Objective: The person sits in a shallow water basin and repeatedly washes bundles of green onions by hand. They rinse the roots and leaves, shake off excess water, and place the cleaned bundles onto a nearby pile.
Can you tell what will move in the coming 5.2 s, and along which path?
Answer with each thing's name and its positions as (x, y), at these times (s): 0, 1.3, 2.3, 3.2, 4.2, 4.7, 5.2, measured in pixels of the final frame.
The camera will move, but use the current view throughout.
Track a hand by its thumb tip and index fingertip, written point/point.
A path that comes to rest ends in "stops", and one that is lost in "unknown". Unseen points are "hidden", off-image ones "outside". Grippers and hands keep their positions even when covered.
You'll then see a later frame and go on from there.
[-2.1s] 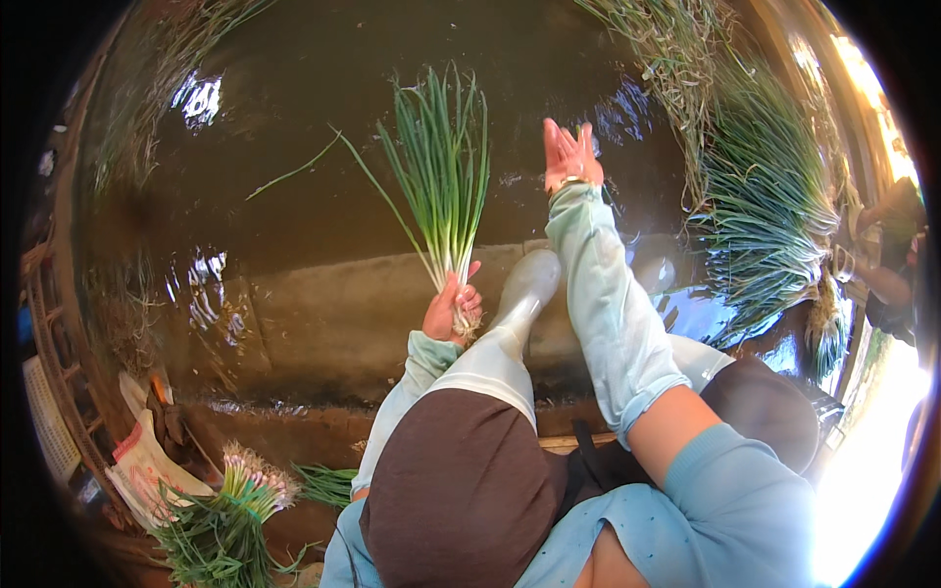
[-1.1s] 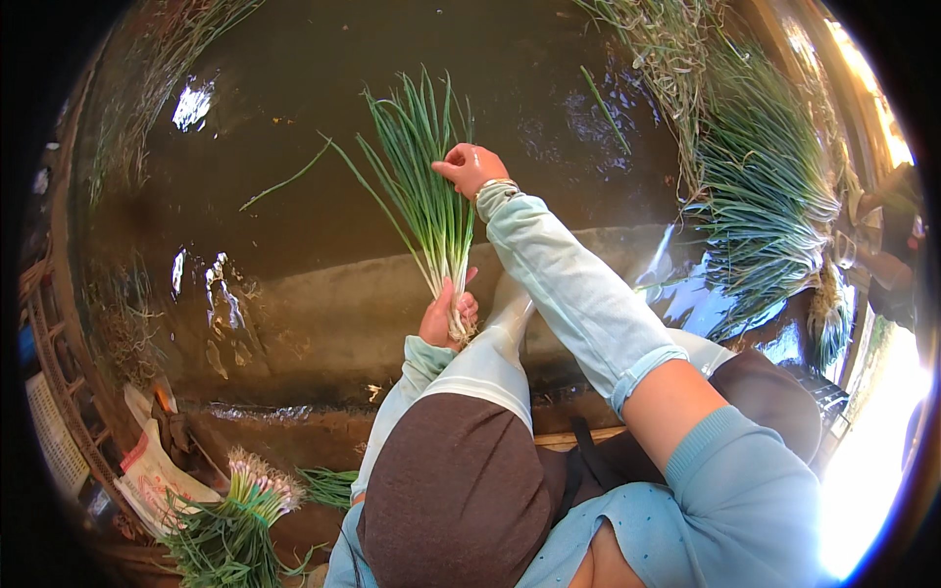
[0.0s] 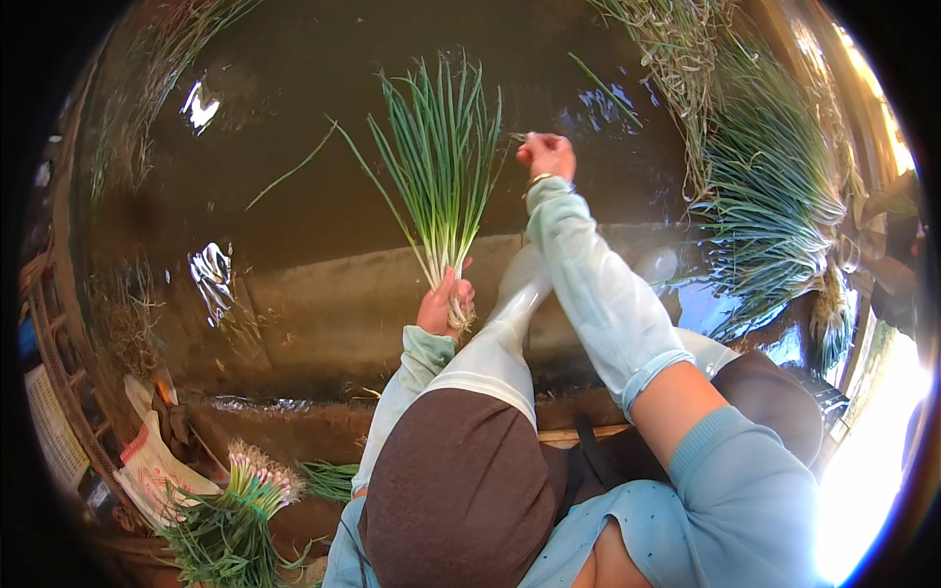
bunch of trimmed green onions: (443, 203) outside (461, 117) (812, 525) hidden hidden hidden
left hand: (448, 271)/(467, 265) (190, 148)/(165, 75) (350, 152)/(321, 48) (439, 131)/(460, 89) (451, 244)/(461, 208) (457, 247)/(463, 215) (461, 257)/(467, 227)
right hand: (526, 131)/(532, 134) (411, 196)/(348, 73) (421, 126)/(423, 81) (837, 497)/(839, 489) (823, 229)/(819, 241) (822, 236)/(830, 240) (819, 192)/(829, 198)

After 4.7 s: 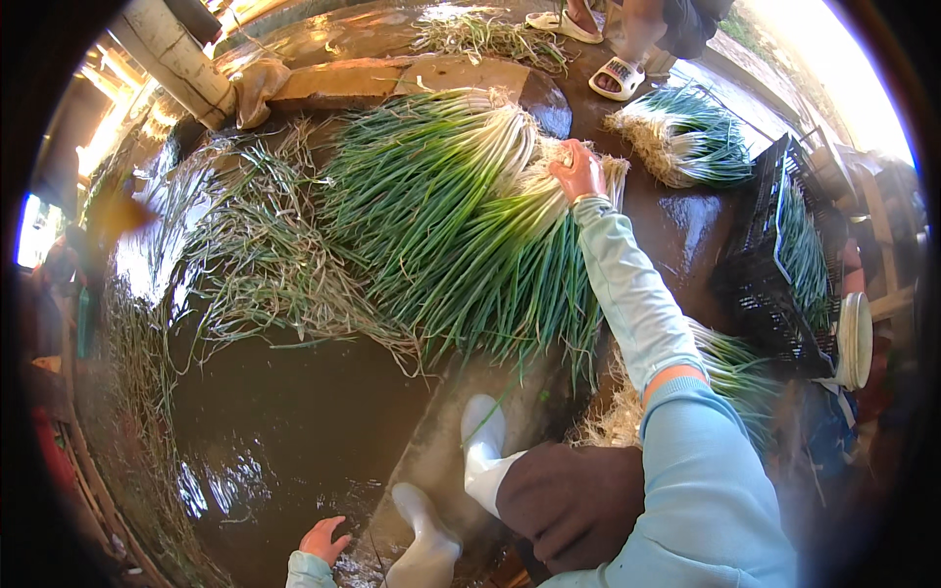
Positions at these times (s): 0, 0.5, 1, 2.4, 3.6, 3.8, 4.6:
bunch of green onions: hidden (468, 171) (484, 234) (316, 475) (316, 484) (321, 484) (324, 485)
left hand: (350, 540)/(341, 520) (357, 541)/(350, 522) (357, 537)/(348, 517) (364, 508)/(365, 494) (368, 503)/(361, 492) (379, 511)/(371, 493) (380, 512)/(383, 504)
right hand: (546, 159)/(561, 140) (506, 128)/(525, 105) (512, 145)/(518, 139) (362, 496)/(373, 488) (387, 401)/(385, 369) (376, 486)/(368, 451) (394, 388)/(396, 365)

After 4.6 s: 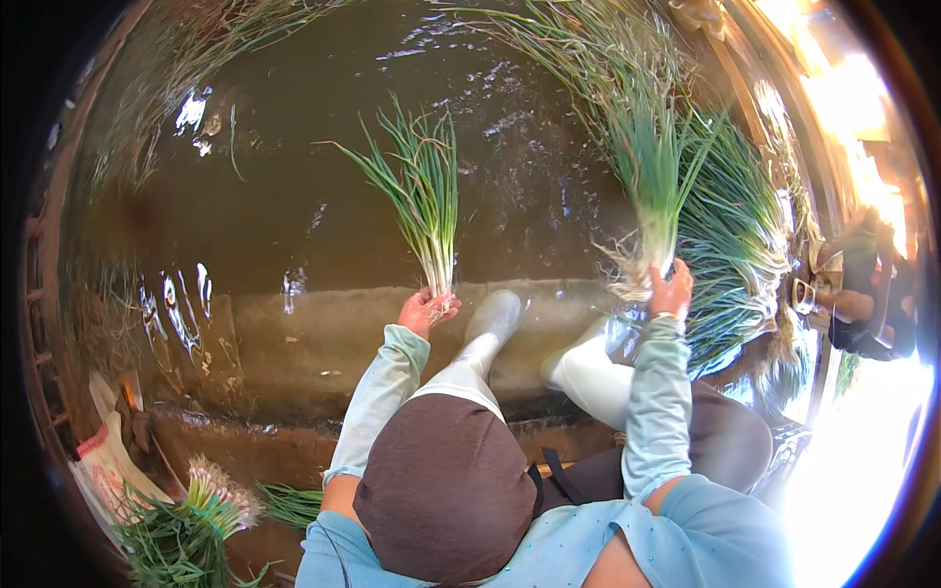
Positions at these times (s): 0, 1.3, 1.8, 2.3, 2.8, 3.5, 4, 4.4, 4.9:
bunch of green onions: (426, 213) (417, 233) (419, 242) (418, 239) (427, 231) (428, 234) (428, 235) (434, 233) (429, 224)
left hand: (445, 293)/(445, 289) (445, 309)/(451, 304) (436, 312)/(438, 301) (443, 313)/(441, 301) (443, 300)/(434, 289) (444, 309)/(433, 299) (446, 299)/(448, 296) (451, 302)/(456, 298) (453, 288)/(456, 283)
right hand: (654, 254)/(667, 247) (445, 260)/(447, 264) (520, 205)/(504, 205) (437, 250)/(441, 252) (470, 245)/(467, 245) (548, 186)/(545, 187) (462, 243)/(470, 250) (479, 246)/(480, 252) (490, 235)/(492, 236)

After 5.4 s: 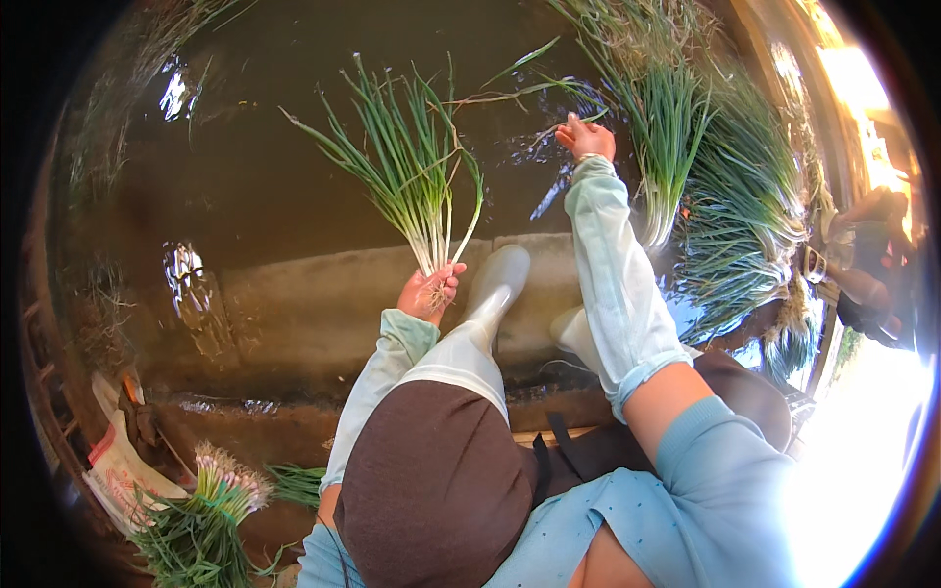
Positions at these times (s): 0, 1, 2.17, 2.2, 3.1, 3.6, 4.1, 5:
bunch of green onions: (416, 188) (434, 192) (436, 193) (438, 193) (430, 209) (429, 218) (430, 220) (417, 218)
left hand: (447, 264)/(450, 259) (453, 263)/(459, 259) (451, 263)/(439, 255) (451, 264)/(440, 255) (439, 286)/(429, 277) (436, 297)/(426, 286) (426, 302)/(418, 292) (425, 307)/(416, 296)
right hand: (568, 119)/(565, 125) (511, 180)/(514, 179) (484, 196)/(489, 193) (478, 195)/(486, 192) (547, 55)/(563, 46) (511, 129)/(507, 124) (542, 156)/(542, 148) (445, 253)/(444, 247)

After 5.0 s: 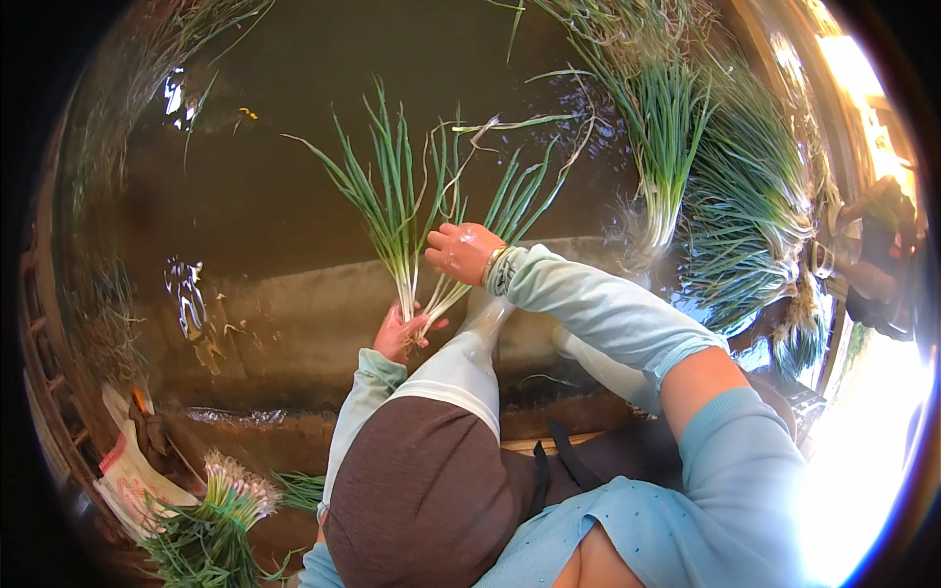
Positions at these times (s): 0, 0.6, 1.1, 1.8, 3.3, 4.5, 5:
bunch of green onions: (415, 228) (430, 235) (435, 234) (446, 236) (472, 225) (472, 228) (482, 225)
left hand: (425, 316)/(417, 305) (430, 316)/(424, 307) (432, 318)/(426, 308) (439, 312)/(435, 302) (430, 287)/(438, 287) (428, 284)/(423, 273) (433, 286)/(425, 281)
right hand: (443, 263)/(442, 256) (466, 267)/(463, 259) (470, 271)/(471, 262) (491, 193)/(488, 175) (457, 237)/(446, 226) (473, 205)/(481, 199) (464, 238)/(459, 234)

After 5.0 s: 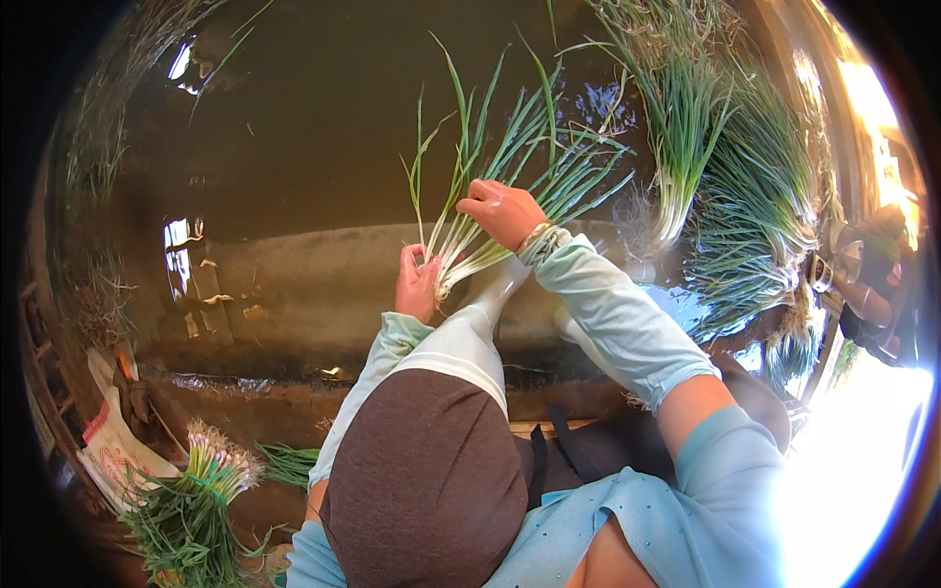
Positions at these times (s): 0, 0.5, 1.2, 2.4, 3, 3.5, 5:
right hand: (474, 209)/(470, 204) (477, 211)/(477, 205) (593, 133)/(600, 113) (444, 214)/(452, 215) (457, 207)/(451, 210) (497, 174)/(487, 179) (443, 217)/(440, 210)

